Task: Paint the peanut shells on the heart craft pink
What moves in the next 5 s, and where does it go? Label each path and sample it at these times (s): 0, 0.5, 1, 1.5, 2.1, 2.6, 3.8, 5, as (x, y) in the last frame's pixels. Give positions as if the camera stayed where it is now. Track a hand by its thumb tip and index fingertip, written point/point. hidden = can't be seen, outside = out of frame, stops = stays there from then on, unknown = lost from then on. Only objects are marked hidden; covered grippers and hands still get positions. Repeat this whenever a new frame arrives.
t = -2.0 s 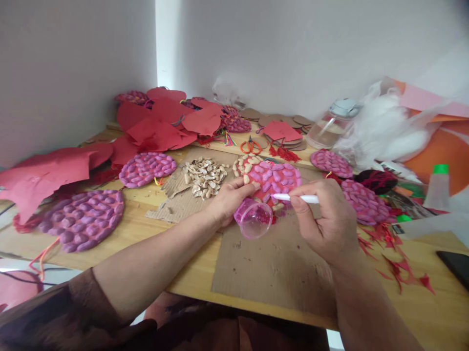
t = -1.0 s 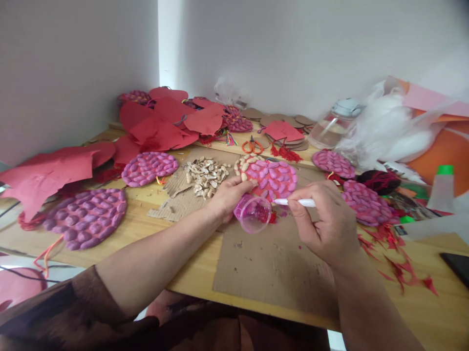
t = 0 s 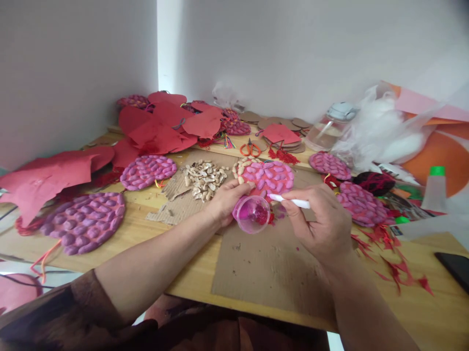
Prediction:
white brush pen with pink tip: (289, 201) (293, 200) (293, 200) (295, 198) (294, 197) (296, 199) (306, 196) (302, 194)
right hand: (284, 201)/(284, 200) (283, 199)/(289, 200) (283, 200)/(286, 196) (289, 198)/(289, 195) (290, 197)/(289, 194) (293, 197)/(291, 194) (303, 195)/(300, 194) (301, 191)/(300, 193)

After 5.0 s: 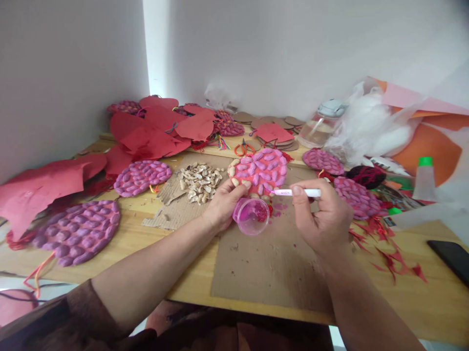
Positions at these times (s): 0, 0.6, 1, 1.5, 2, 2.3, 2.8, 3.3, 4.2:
white brush pen with pink tip: (295, 192) (304, 190) (295, 193) (308, 195) (263, 213) (258, 214) (279, 205) (299, 185) (296, 190)
right hand: (294, 189)/(293, 191) (301, 185)/(299, 189) (293, 189)/(292, 193) (313, 189)/(303, 190) (264, 214)/(257, 214) (258, 214)/(253, 212) (282, 203)/(276, 202) (306, 181)/(299, 180) (300, 190)/(293, 186)

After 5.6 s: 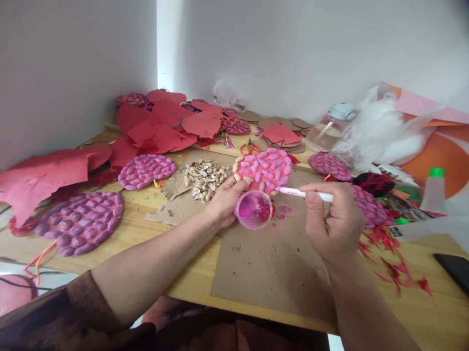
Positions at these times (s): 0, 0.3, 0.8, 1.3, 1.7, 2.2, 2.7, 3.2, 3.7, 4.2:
clear cup of pink paint: (254, 210) (254, 209) (255, 210) (254, 210) (254, 211) (255, 212) (256, 213) (257, 217) stops
left hand: (253, 179)/(252, 177) (254, 178)/(251, 177) (255, 178)/(251, 178) (255, 177)/(251, 177) (255, 179)/(250, 179) (257, 179)/(252, 180) (259, 180)/(255, 179) (261, 180)/(255, 181) stops

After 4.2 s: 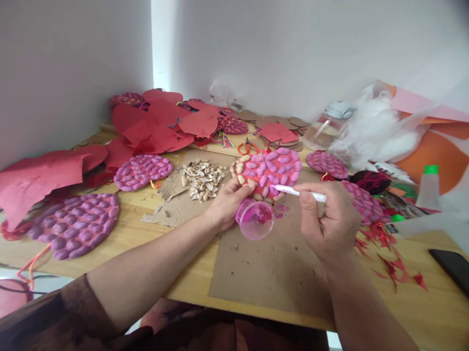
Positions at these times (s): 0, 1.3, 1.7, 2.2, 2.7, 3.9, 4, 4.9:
heart craft with pink and unpainted peanut shells: (268, 172) (269, 171) (269, 169) (271, 171) (264, 166) (264, 165) (266, 165) (261, 164)
left hand: (261, 181)/(255, 184) (263, 182)/(255, 182) (261, 182)/(254, 181) (262, 183)/(255, 181) (255, 179)/(249, 177) (255, 178)/(249, 178) (256, 178)/(249, 179) (254, 174)/(249, 174)

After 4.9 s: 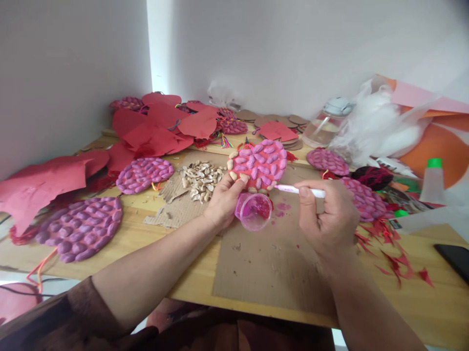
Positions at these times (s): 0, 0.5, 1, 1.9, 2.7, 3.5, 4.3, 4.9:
white brush pen with pink tip: (299, 190) (298, 190) (294, 190) (262, 220) (307, 192) (302, 185) (301, 185) (299, 187)
right hand: (302, 188)/(297, 188) (300, 190)/(294, 190) (295, 190)/(291, 191) (257, 218)/(252, 215) (322, 188)/(308, 187) (304, 186)/(301, 182) (304, 186)/(299, 183) (302, 187)/(298, 185)

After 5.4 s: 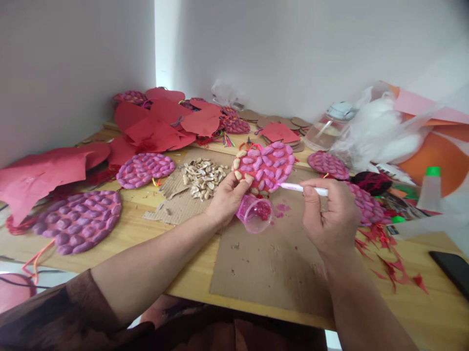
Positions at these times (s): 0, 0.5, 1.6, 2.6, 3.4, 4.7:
clear cup of pink paint: (256, 214) (254, 211) (247, 208) (248, 212) (248, 212) (235, 203)
white brush pen with pink tip: (302, 188) (304, 188) (311, 184) (319, 184) (313, 185) (313, 183)
left hand: (258, 175)/(253, 177) (255, 175)/(251, 176) (255, 174)/(247, 175) (258, 178)/(247, 177) (259, 178)/(247, 178) (244, 181)/(243, 183)
right hand: (306, 188)/(302, 187) (308, 187)/(304, 187) (321, 184)/(312, 182) (321, 184)/(319, 184) (314, 185)/(315, 185) (315, 185)/(314, 183)

